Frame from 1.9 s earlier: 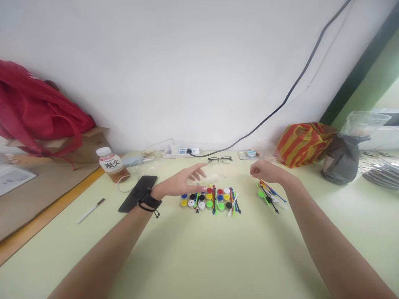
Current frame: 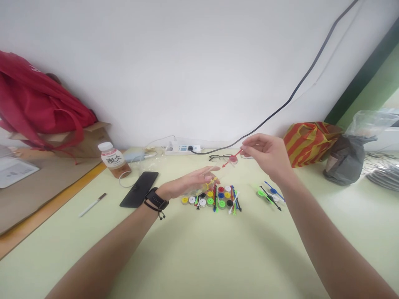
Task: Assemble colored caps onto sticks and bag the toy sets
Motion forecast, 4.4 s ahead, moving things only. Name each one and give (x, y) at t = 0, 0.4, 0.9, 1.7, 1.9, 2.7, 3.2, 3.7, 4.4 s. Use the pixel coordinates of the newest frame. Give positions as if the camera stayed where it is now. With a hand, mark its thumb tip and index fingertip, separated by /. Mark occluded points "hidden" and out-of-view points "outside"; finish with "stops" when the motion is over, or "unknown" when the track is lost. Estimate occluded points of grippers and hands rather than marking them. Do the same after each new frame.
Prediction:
clear plastic zip bag: (209, 184) (210, 182) (209, 182) (215, 180) (211, 179) (228, 199) (225, 185) (226, 193) (226, 194)
yellow cap-and-stick top: (211, 183) (212, 183) (211, 182) hidden hidden (223, 197) (222, 184) (222, 191) hidden
red cap-and-stick top: (233, 159) (217, 171) (214, 176) (216, 174) (219, 180) (228, 202) (229, 183) (229, 193) hidden
blue cap-and-stick top: (274, 190) (274, 190) (274, 190) (274, 190) (274, 190) (273, 190) (273, 190) (262, 154) (239, 156)
left hand: (214, 178)/(224, 171) (214, 177)/(226, 168) (213, 174)/(224, 168) (220, 192)/(229, 170) (220, 193)/(221, 163) (230, 204)/(235, 191) (232, 197)/(232, 185) (234, 202)/(233, 188) (233, 196)/(233, 189)
right hand: (242, 148)/(243, 147) (225, 160)/(226, 159) (228, 158)/(226, 166) (230, 185)/(220, 178) (222, 162)/(222, 176) (230, 161)/(231, 166) (267, 187)/(268, 184) (264, 148)/(265, 147) (249, 153)/(248, 154)

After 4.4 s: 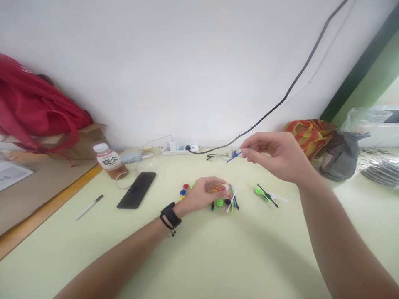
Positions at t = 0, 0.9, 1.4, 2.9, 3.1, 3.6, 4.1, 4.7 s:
clear plastic zip bag: (223, 193) (218, 184) (219, 188) (214, 184) (214, 184) (218, 185) stops
blue cap-and-stick top: (234, 154) (219, 179) (219, 185) (215, 181) (216, 181) (218, 182) hidden hidden
green cap-and-stick top: (258, 191) (258, 191) (260, 189) (217, 164) (215, 167) (223, 163) (212, 179) (213, 176)
black cap-and-stick top: (267, 195) (267, 195) (265, 190) (214, 167) (213, 170) (221, 175) (218, 174) (217, 175)
white cap-and-stick top: (274, 196) (274, 196) (268, 189) (222, 168) (221, 174) hidden hidden hidden
left hand: (229, 194)/(230, 188) (228, 191)/(226, 176) (230, 197)/(228, 183) (223, 187)/(221, 179) (222, 186)/(221, 181) (227, 189)/(224, 185) (229, 189)/(228, 182) (230, 193)/(229, 184)
right hand: (244, 152)/(243, 153) (253, 179)/(256, 175) (259, 184)/(259, 183) (217, 159)/(226, 162) (217, 164)/(225, 166) (226, 154)/(229, 156) (224, 169)/(223, 172) (228, 164)/(227, 169)

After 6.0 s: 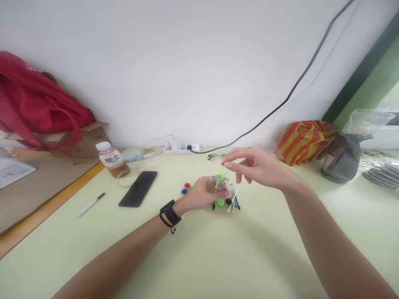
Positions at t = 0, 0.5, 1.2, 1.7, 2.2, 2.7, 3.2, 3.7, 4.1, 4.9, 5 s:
clear plastic zip bag: (221, 188) (215, 182) (220, 185) (220, 186) (220, 185) (221, 188) (219, 189) (222, 189) (222, 191) (220, 223) (219, 216)
green cap-and-stick top: (219, 179) (214, 177) (216, 181) (218, 185) (220, 183) (221, 185) (220, 185) (220, 185) (220, 186) (212, 219) (212, 217)
black cap-and-stick top: hidden hidden (227, 168) (217, 176) (214, 180) (215, 181) hidden hidden hidden hidden hidden
white cap-and-stick top: hidden hidden hidden hidden hidden hidden hidden (232, 172) (222, 176) (220, 226) (222, 221)
left hand: (233, 194)/(231, 193) (228, 185)/(221, 186) (229, 191)/(227, 182) (231, 191)/(225, 190) (232, 189)/(225, 189) (234, 194)/(229, 188) (231, 192)/(225, 188) (232, 195)/(228, 186) (233, 195)/(223, 192) (228, 233)/(226, 210) (228, 231)/(225, 209)
right hand: (226, 167)/(223, 171) (218, 162)/(226, 175) (231, 163)/(239, 171) (219, 162)/(236, 180) (223, 168)/(233, 180) (223, 181)/(249, 191) (217, 177)/(235, 190) (238, 162)/(241, 168) (225, 166)/(240, 179) (240, 200)/(237, 194) (235, 206)/(230, 196)

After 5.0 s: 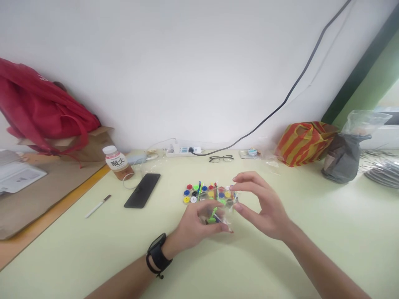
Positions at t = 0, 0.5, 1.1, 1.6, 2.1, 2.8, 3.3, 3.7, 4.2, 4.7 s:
clear plastic zip bag: (220, 216) (218, 220) (219, 220) (219, 220) (215, 214) (222, 230) (217, 222) (214, 216) stops
yellow cap-and-stick top: hidden hidden hidden hidden hidden (217, 249) (216, 237) (211, 231) (209, 230) (209, 227)
red cap-and-stick top: hidden hidden hidden (224, 230) (219, 228) (233, 237) (224, 235) (220, 230) (217, 230) (217, 227)
green cap-and-stick top: (213, 217) (213, 220) (213, 223) (217, 220) (213, 216) (222, 231) (215, 224) (212, 219) (209, 218) (210, 216)
black cap-and-stick top: hidden hidden hidden hidden hidden hidden (210, 231) (206, 224) (206, 221) (206, 218)
left hand: (229, 230)/(226, 209) (228, 231)/(226, 214) (226, 228)/(226, 211) (216, 208)/(219, 211) (211, 201)/(211, 198) (214, 215)/(216, 209) (210, 200)/(210, 197) (202, 194)/(205, 194) (207, 197)/(205, 189) (201, 193)/(204, 193)
right hand: (235, 205)/(230, 195) (219, 229)/(215, 218) (219, 229)/(218, 224) (228, 206)/(231, 212) (227, 197)/(228, 178) (224, 214)/(219, 200) (223, 199)/(219, 200) (231, 193)/(225, 194) (226, 197)/(223, 188) (230, 195)/(226, 194)

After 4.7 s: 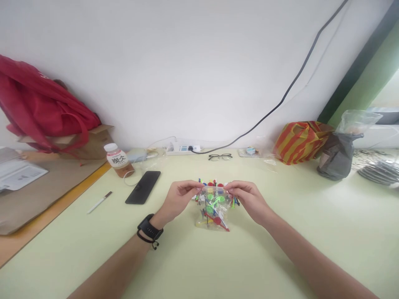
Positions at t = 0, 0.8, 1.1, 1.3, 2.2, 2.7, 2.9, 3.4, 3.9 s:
clear plastic zip bag: (213, 208) (215, 207) (213, 207) (213, 206) (212, 206) (213, 219) (215, 225) (230, 241) (287, 182)
yellow cap-and-stick top: (209, 221) (211, 221) (210, 221) (209, 217) (208, 215) (211, 230) (212, 236) (227, 254) hidden
red cap-and-stick top: (217, 221) (219, 219) (218, 218) (217, 216) (215, 213) (219, 229) (221, 236) (238, 253) (289, 189)
blue cap-and-stick top: hidden hidden hidden hidden hidden hidden hidden (222, 244) (289, 183)
green cap-and-stick top: (209, 210) (212, 208) (210, 207) (210, 204) (209, 204) (211, 217) (213, 221) (225, 234) (285, 177)
white cap-and-stick top: (220, 214) hidden hidden hidden hidden hidden (225, 228) (239, 244) hidden
left hand: (201, 188)/(204, 189) (204, 193)/(206, 188) (205, 191)/(206, 190) (203, 191)/(205, 192) (204, 194)/(206, 189) (213, 206)/(214, 207) (215, 210)/(216, 213) (219, 225)/(212, 225) (226, 233)/(220, 235)
right hand: (229, 190)/(225, 190) (226, 189)/(224, 190) (227, 190)/(225, 191) (228, 190)/(223, 190) (225, 194)/(223, 192) (218, 204)/(218, 210) (220, 210)/(226, 217) (234, 226)/(240, 229) (282, 182)/(286, 186)

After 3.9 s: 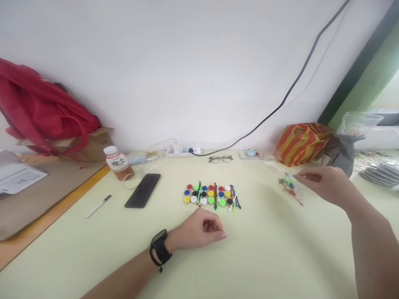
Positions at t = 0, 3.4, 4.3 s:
green round cap: (222, 203) (222, 203) (220, 216)
white plastic stick: (233, 202) (239, 196) (238, 190)
left hand: (228, 238)/(222, 240) (261, 247)/(260, 235) (222, 221)/(223, 222)
right hand: (284, 184)/(288, 189) (245, 203)/(238, 199) (243, 198)/(236, 200)

